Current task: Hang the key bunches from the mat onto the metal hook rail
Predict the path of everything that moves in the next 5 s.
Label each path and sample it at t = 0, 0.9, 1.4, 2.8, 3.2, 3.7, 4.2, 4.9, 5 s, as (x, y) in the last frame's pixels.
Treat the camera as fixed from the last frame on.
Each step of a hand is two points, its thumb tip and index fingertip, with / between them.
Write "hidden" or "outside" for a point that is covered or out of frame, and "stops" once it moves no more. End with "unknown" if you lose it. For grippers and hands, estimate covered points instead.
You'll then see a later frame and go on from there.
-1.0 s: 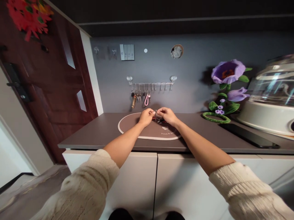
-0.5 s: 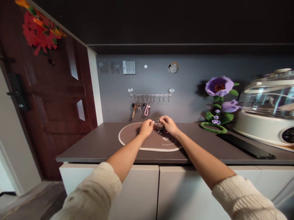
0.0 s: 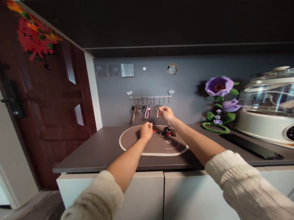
small silver key bunch: (157, 112) (151, 108) stops
left hand: (152, 123)/(152, 128) (150, 123)/(151, 127) (150, 123)/(151, 128) (157, 129)/(157, 130) (158, 131)/(158, 132) (158, 132)/(159, 133) (158, 131)/(159, 133) (162, 131)/(163, 133) (163, 131)/(163, 132)
right hand: (159, 109)/(160, 109) (153, 103)/(153, 104) (153, 105)/(153, 106) (163, 120)/(163, 120) (167, 132)/(166, 133) (167, 133)/(166, 134) (168, 131)/(167, 134) (167, 125)/(168, 126) (168, 124)/(168, 125)

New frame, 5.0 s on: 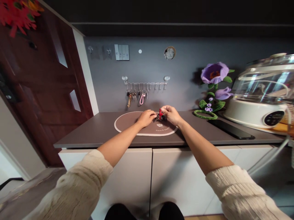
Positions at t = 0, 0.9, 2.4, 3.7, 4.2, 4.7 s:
key bunch with red strap: (160, 115) (160, 115) (154, 99) (153, 95) (151, 96) (150, 97)
left hand: (156, 116)/(157, 117) (156, 111)/(156, 113) (146, 108)/(147, 110) (145, 108)/(146, 111) (145, 109)/(146, 111) (149, 111)/(150, 112)
right hand: (161, 109)/(161, 111) (161, 108)/(161, 108) (151, 90)/(153, 91) (153, 88)/(151, 87) (154, 86)/(151, 86) (159, 97)/(158, 96)

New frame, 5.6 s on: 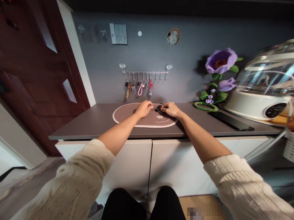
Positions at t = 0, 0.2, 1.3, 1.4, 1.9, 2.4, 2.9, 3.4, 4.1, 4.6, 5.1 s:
black-headed key bunch: (159, 109) (158, 109) (157, 107) (157, 107) (157, 106) (159, 103) (161, 94) (160, 86) (156, 85) (156, 86) (156, 88)
right hand: (161, 109)/(161, 110) (160, 107)/(160, 108) (158, 104)/(158, 106) (158, 106)/(158, 107) (160, 101)/(160, 102) (161, 95)/(161, 98) (163, 84)/(164, 87) (162, 78)/(162, 79) (159, 78)/(160, 79) (158, 79)/(157, 82) (159, 82)/(158, 84)

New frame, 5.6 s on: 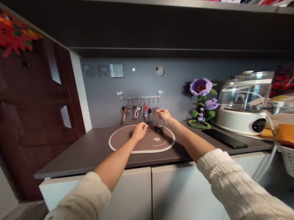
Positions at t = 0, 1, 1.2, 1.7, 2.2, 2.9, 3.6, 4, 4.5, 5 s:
key bunch with brown leather strap: (159, 129) (156, 128) (156, 127) (154, 126) (152, 126) (149, 126) (149, 128) (149, 127) (149, 129) (151, 124)
left hand: (147, 126)/(147, 128) (148, 128)/(149, 129) (148, 128)/(149, 129) (150, 128)/(151, 127) (150, 127)/(151, 128) (145, 121)/(147, 123) (146, 121)/(147, 122) stops
right hand: (156, 111)/(156, 112) (160, 126)/(160, 127) (159, 123)/(158, 123) (157, 120)/(155, 118) (156, 120)/(154, 118) (157, 123)/(155, 122) (155, 126)/(153, 125) (153, 122)/(152, 121) (152, 124)/(151, 125) (153, 119)/(153, 121)

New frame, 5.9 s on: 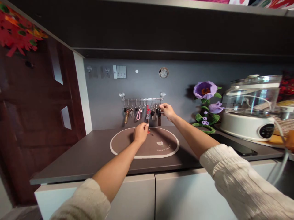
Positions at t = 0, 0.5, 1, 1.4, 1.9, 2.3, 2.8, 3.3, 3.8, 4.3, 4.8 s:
key with small red tag: (149, 133) (149, 133) (149, 133) (149, 133) (149, 133) (149, 133) (147, 132) (147, 132) (149, 131) (150, 128) (153, 125)
left hand: (148, 124)/(148, 129) (146, 124)/(147, 129) (145, 124)/(146, 128) (144, 124)/(145, 128) (143, 124)/(144, 127) (143, 126)/(144, 127) (142, 130)/(144, 130) (143, 130)/(144, 130) (143, 130)/(145, 130) (146, 129)/(147, 129) (147, 129)/(149, 130)
right hand: (158, 105)/(160, 107) (159, 102)/(159, 104) (159, 104)/(158, 107) (159, 105)/(158, 108) (161, 107)/(161, 107) (153, 124)/(153, 125) (150, 131)/(149, 131) (149, 130)/(149, 130) (150, 125)/(151, 126) (151, 123)/(152, 124) (155, 120)/(154, 121)

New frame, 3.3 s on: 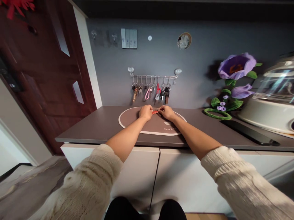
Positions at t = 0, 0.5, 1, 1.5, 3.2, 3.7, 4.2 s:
key with small red tag: (156, 112) (158, 111) (160, 108) (164, 105) (175, 90) stops
left hand: (152, 110)/(153, 110) (152, 110)/(154, 110) (155, 109)/(156, 109) (156, 109)/(158, 110) (155, 109)/(156, 110) (157, 106)/(150, 91) (147, 122)/(137, 98)
right hand: (158, 110)/(158, 111) (160, 106)/(161, 107) (162, 103)/(162, 104) (166, 100)/(165, 101) (178, 86)/(176, 86) (170, 95)/(175, 88) (164, 118)/(177, 99)

